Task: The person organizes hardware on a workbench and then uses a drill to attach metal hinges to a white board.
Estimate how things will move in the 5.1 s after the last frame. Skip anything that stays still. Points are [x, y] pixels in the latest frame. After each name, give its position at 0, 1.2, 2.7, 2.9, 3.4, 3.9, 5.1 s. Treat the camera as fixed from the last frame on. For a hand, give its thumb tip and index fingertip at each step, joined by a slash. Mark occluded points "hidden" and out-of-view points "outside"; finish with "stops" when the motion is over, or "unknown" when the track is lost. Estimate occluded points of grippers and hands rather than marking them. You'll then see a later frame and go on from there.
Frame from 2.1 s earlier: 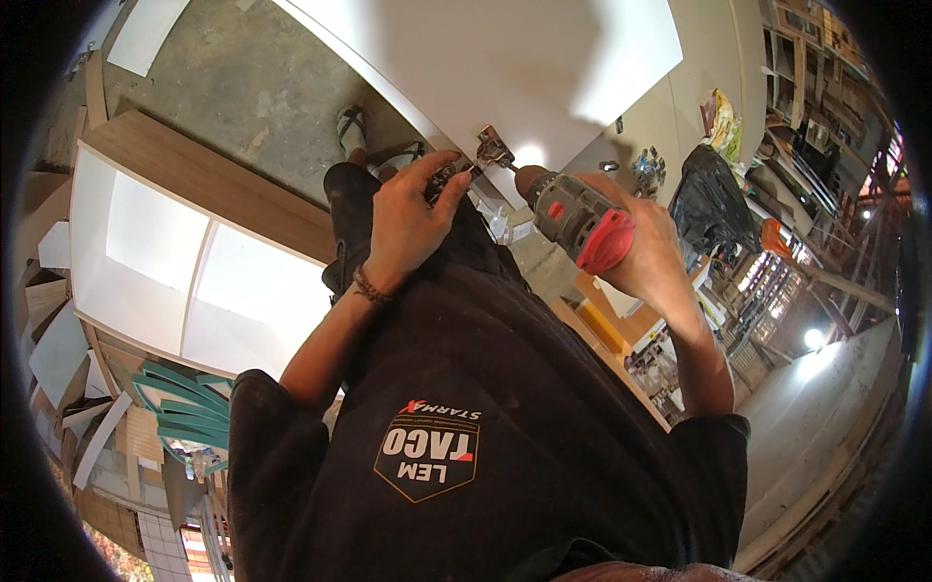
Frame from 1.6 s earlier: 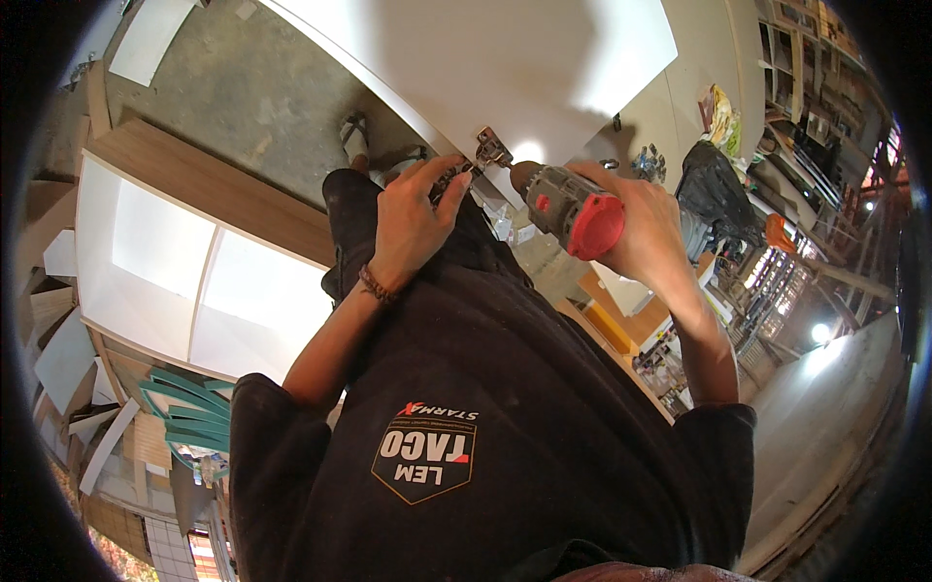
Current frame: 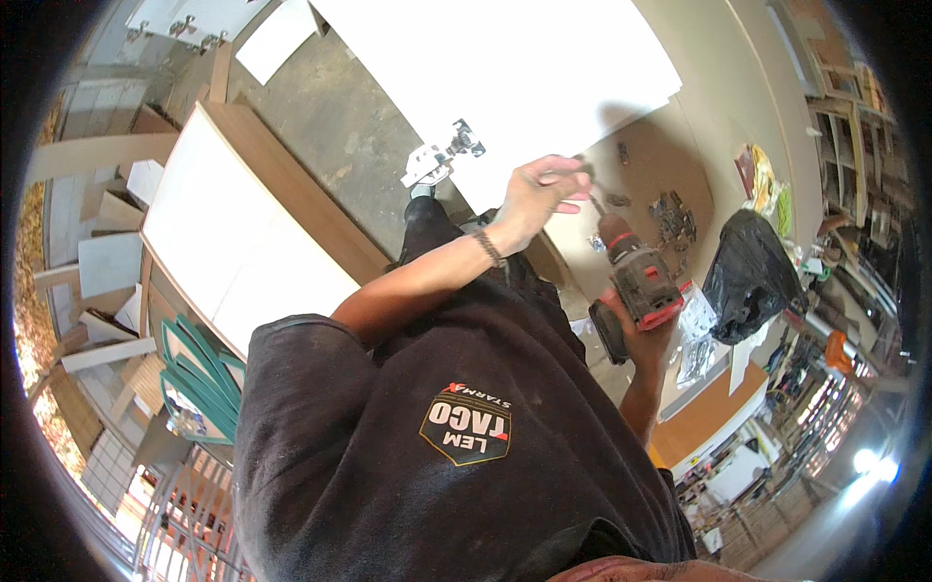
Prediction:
grey and red cordless drill: [638, 279] [506, 152] [469, 129] [454, 117] [725, 234] [649, 406] [679, 303]
small metal hinge cover plate: hidden hidden hidden hidden [596, 231] [607, 250] [599, 243]
left hand: [581, 180]/[585, 179] [469, 138]/[488, 133] [452, 122]/[484, 120] [448, 122]/[480, 131] [549, 212]/[549, 214] [591, 252]/[603, 235] [587, 225]/[579, 224]
right hand: [607, 299]/[633, 274] [520, 198]/[526, 142] [500, 158]/[489, 109] [495, 153]/[476, 97] [674, 249]/[700, 226] [617, 392]/[636, 389] [629, 268]/[646, 264]

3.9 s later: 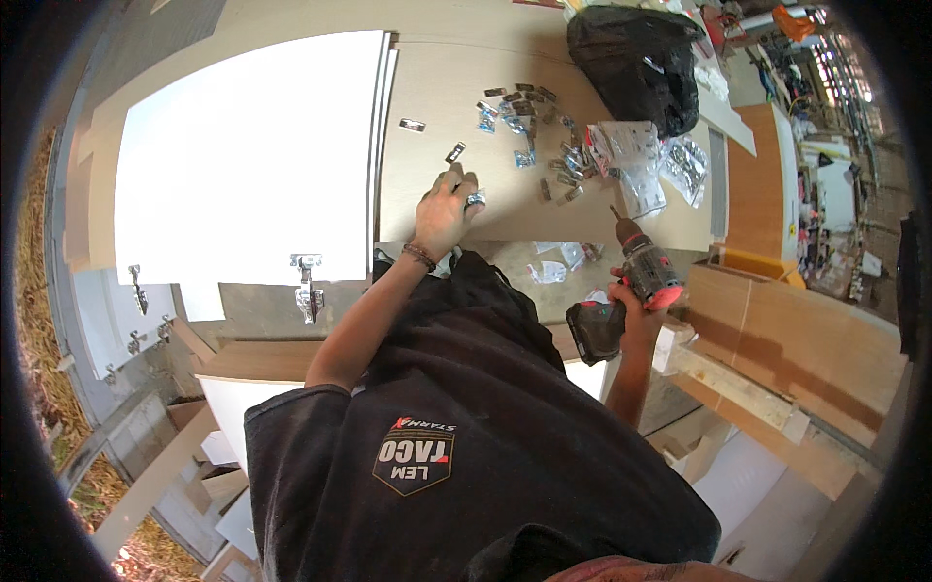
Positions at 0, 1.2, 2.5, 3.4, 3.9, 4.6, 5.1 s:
grey and red cordless drill: [645, 274] [546, 178] stops
small metal hinge cover plate: [475, 199] [446, 212] hidden hidden hidden hidden hidden
left hand: [478, 208]/[470, 187] [435, 206]/[437, 208] [499, 147]/[505, 141] [478, 147]/[480, 141] [482, 130]/[485, 128] [473, 121]/[473, 130] [473, 155]/[478, 146]
right hand: [613, 286]/[631, 264] [498, 194]/[511, 173] [510, 134]/[511, 133] [487, 140]/[494, 142] [513, 132]/[518, 141] [533, 123]/[536, 138] [578, 255]/[585, 242]

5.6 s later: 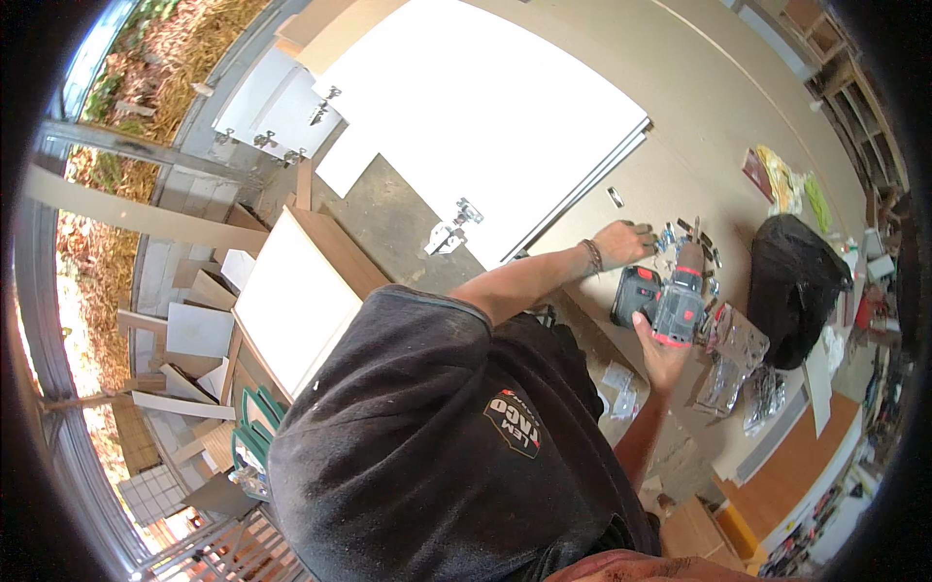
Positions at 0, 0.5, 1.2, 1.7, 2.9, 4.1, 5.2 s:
grey and red cordless drill: [676, 306] [674, 304] [669, 301] [666, 298] [678, 309] [661, 328] [299, 118]
bunch of small brass screws: hidden hidden hidden hidden [623, 209] [437, 102] [427, 107]
left hand: [640, 253]/[652, 249] [648, 257]/[647, 251] [648, 259]/[650, 252] [647, 256]/[646, 247] [631, 218]/[627, 214] [447, 106]/[448, 107] [325, 119]/[337, 120]
right hand: [638, 317]/[664, 298] [635, 311]/[659, 294] [629, 304]/[651, 285] [627, 303]/[648, 285] [644, 295]/[651, 290] [644, 319]/[664, 307] [322, 154]/[342, 128]

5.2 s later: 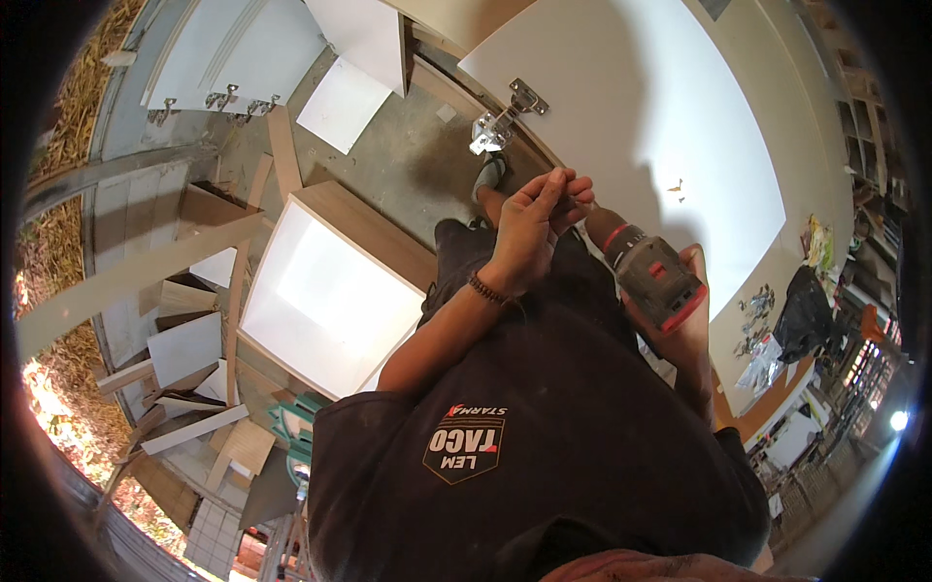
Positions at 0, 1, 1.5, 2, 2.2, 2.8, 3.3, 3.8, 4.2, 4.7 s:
grey and red cordless drill: [654, 276] [622, 169] [622, 154] [595, 128] [590, 126] [594, 132] [771, 177] [763, 282] [749, 246] [620, 158]
left hand: [555, 174]/[572, 176] [546, 118]/[563, 119] [546, 119]/[564, 120] [487, 124]/[473, 115] [500, 132]/[490, 122] [501, 139]/[489, 127] [545, 131]/[542, 119] [672, 212]/[673, 207] [664, 158]/[659, 155] [529, 95]/[543, 98]
right hand: [625, 294]/[665, 268] [598, 196]/[619, 145] [594, 184]/[624, 136] [579, 161]/[590, 108] [574, 161]/[585, 108] [588, 159]/[589, 109] [724, 185]/[735, 161] [733, 280]/[751, 263] [713, 248]/[727, 228] [598, 174]/[610, 118]

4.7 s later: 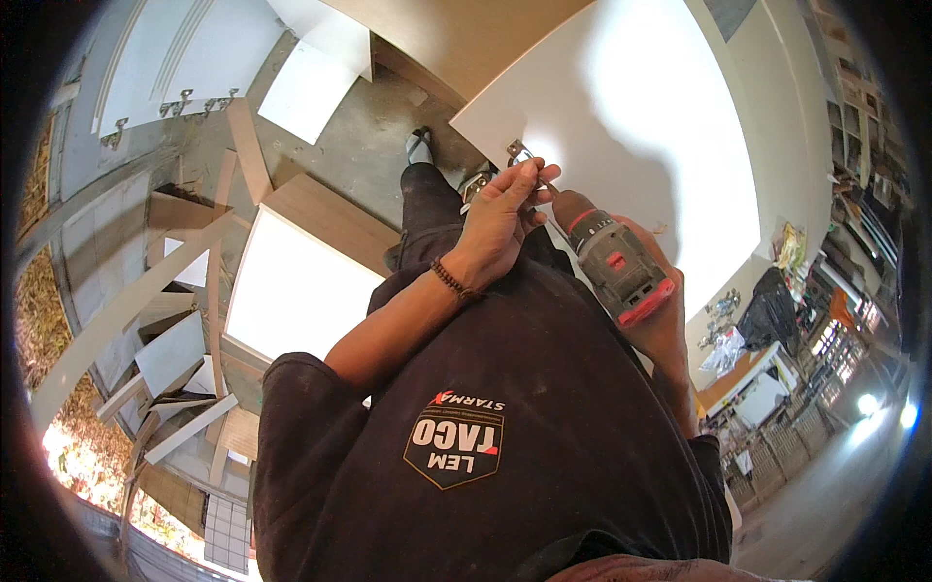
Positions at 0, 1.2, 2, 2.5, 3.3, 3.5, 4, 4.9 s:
grey and red cordless drill: [617, 266] [570, 191] [549, 168] [551, 164] [767, 362] [748, 383] [728, 365] [727, 365]
white board with metal hinges: [633, 145] [633, 145] [633, 145] [633, 145] [633, 145] [633, 145] [633, 145] [627, 166]
left hand: [531, 168]/[544, 165] [515, 156]/[536, 158] [519, 153]/[552, 173] [499, 151]/[526, 167] [535, 196]/[508, 148] [539, 191]/[506, 148] [648, 254]/[661, 224] [531, 53]/[476, 57]
right hand: [594, 278]/[615, 221] [559, 249]/[589, 201] [547, 234]/[569, 171] [544, 217]/[564, 165] [721, 332]/[738, 327] [721, 355]/[735, 356] [713, 336]/[719, 341] [660, 318]/[663, 312]

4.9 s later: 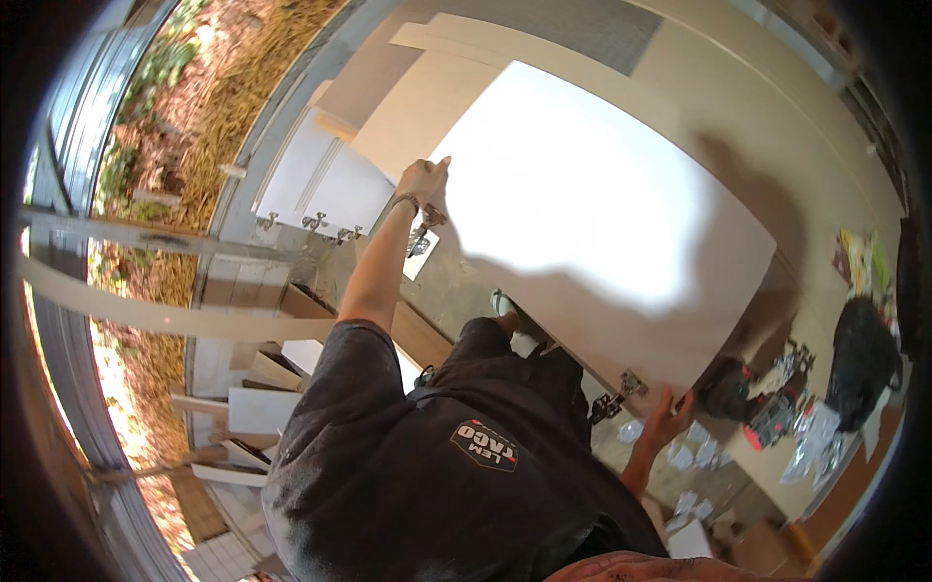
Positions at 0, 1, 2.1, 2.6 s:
white board with metal hinges: [597, 233] [572, 222] [374, 215] [405, 213]
left hand: [450, 159]/[433, 174] [392, 156]/[379, 190] [332, 234]/[352, 222] [343, 355]/[350, 356]
right hand: [671, 387]/[685, 386] [701, 380]/[701, 378] [308, 236]/[316, 224] [369, 202]/[377, 193]

